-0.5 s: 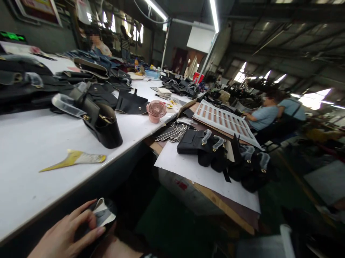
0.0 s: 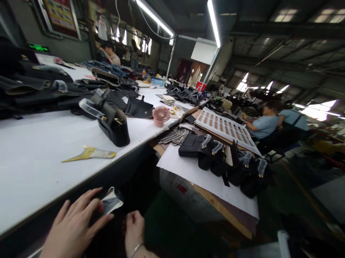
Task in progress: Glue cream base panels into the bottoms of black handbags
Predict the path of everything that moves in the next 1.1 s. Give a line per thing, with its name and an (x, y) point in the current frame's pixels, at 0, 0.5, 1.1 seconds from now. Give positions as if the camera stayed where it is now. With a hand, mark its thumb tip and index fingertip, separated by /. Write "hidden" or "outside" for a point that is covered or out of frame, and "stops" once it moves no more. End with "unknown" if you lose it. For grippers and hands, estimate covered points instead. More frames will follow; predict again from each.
black handbag with cream-edged base panel: (97, 222) (91, 226) (74, 235)
left hand: (107, 215)/(100, 216) (91, 226)/(97, 224) outside
right hand: (127, 209)/(127, 211) (98, 239)/(97, 218) (84, 251)/(79, 232)

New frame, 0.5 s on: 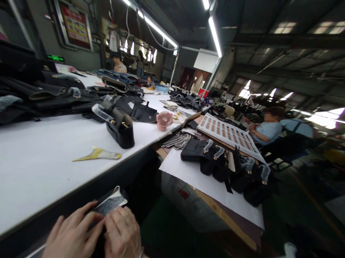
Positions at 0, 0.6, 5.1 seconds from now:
black handbag with cream-edged base panel: (97, 222) (81, 231) (66, 241)
left hand: (97, 222)/(102, 221) outside (134, 177)/(124, 203)
right hand: (104, 235)/(103, 215) (91, 246)/(87, 226) unknown

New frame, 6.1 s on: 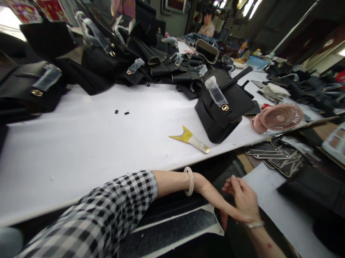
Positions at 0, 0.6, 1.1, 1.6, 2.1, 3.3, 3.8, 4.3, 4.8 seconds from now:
black handbag with cream-edged base panel: (172, 233) (167, 241) (168, 238) (170, 238) (172, 234) (174, 231) (170, 232) (158, 245) (171, 241)
yellow notched scraper with taped handle: (191, 140) (220, 158) outside outside (230, 255) (224, 252) (212, 240) (206, 250) outside
left hand: (239, 223)/(227, 239) (216, 232)/(223, 230) (218, 231)/(227, 217) (225, 234)/(230, 210) (223, 232)/(231, 208) (219, 226)/(237, 202) (218, 213)/(237, 196) (223, 238)/(227, 200) (218, 226)/(221, 200)
right hand: (233, 169)/(228, 173) (222, 164)/(218, 163) (227, 243)/(226, 257) (224, 239)/(222, 253) (223, 234)/(219, 255) (220, 229)/(214, 249) (212, 220)/(202, 238) (211, 224)/(191, 253) (239, 254)/(220, 251)

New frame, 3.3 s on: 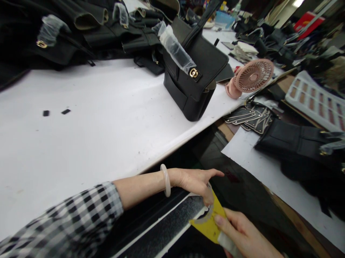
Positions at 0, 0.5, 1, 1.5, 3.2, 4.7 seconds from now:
black handbag with cream-edged base panel: (164, 231) (159, 235) (148, 256) (161, 248) (164, 234) (170, 241)
yellow notched scraper with taped handle: (217, 229) (205, 223) (198, 239) (242, 247) (186, 174) (210, 178)
left hand: (209, 208)/(223, 174) (206, 197)/(223, 170) (214, 220)/(214, 177) (208, 212)/(208, 180) (198, 194)/(197, 188) (197, 191)/(193, 187)
right hand: (210, 212)/(208, 226) (202, 204)/(196, 220) (200, 214)/(186, 245) (231, 228)/(214, 228) (185, 172)/(184, 176) (189, 171)/(200, 172)

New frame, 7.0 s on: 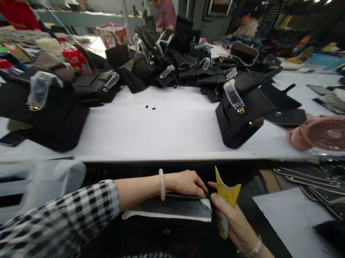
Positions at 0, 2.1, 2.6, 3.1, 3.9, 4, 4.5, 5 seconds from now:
black handbag with cream-edged base panel: (170, 214) (150, 203) (148, 203) (148, 204) (151, 209) (151, 210) (154, 209) (151, 207)
yellow notched scraper with taped handle: (225, 203) (142, 178) (140, 178) (144, 178) (147, 184) (148, 187) (153, 192) (149, 175)
right hand: (213, 194)/(211, 185) (127, 181)/(143, 176) (125, 184)/(139, 177) (127, 183)/(140, 178) (132, 185)/(144, 183) (133, 186)/(145, 185) (138, 189)/(150, 188) (140, 170)/(148, 177)

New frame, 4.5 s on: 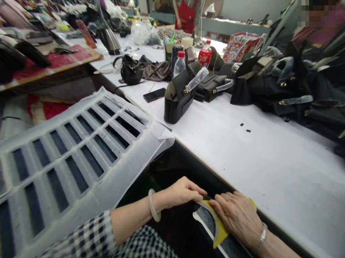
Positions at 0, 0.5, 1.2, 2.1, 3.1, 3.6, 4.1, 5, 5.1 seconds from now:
black handbag with cream-edged base panel: (218, 237) (220, 233) (217, 231) (223, 245) hidden hidden outside outside outside
yellow notched scraper with taped handle: (224, 219) (232, 202) (219, 199) (217, 197) (185, 241) (187, 235) (190, 236) (198, 237) (199, 237)
left hand: (202, 199)/(208, 194) (205, 200)/(209, 195) (202, 199)/(210, 203) (206, 201)/(211, 201) unknown
right hand: (210, 201)/(217, 209) (232, 193)/(221, 197) (205, 192)/(201, 192) (207, 197)/(208, 195) (185, 219)/(175, 214) (193, 215)/(178, 208) (199, 217)/(178, 206) (197, 215)/(175, 222) (197, 215)/(175, 225)

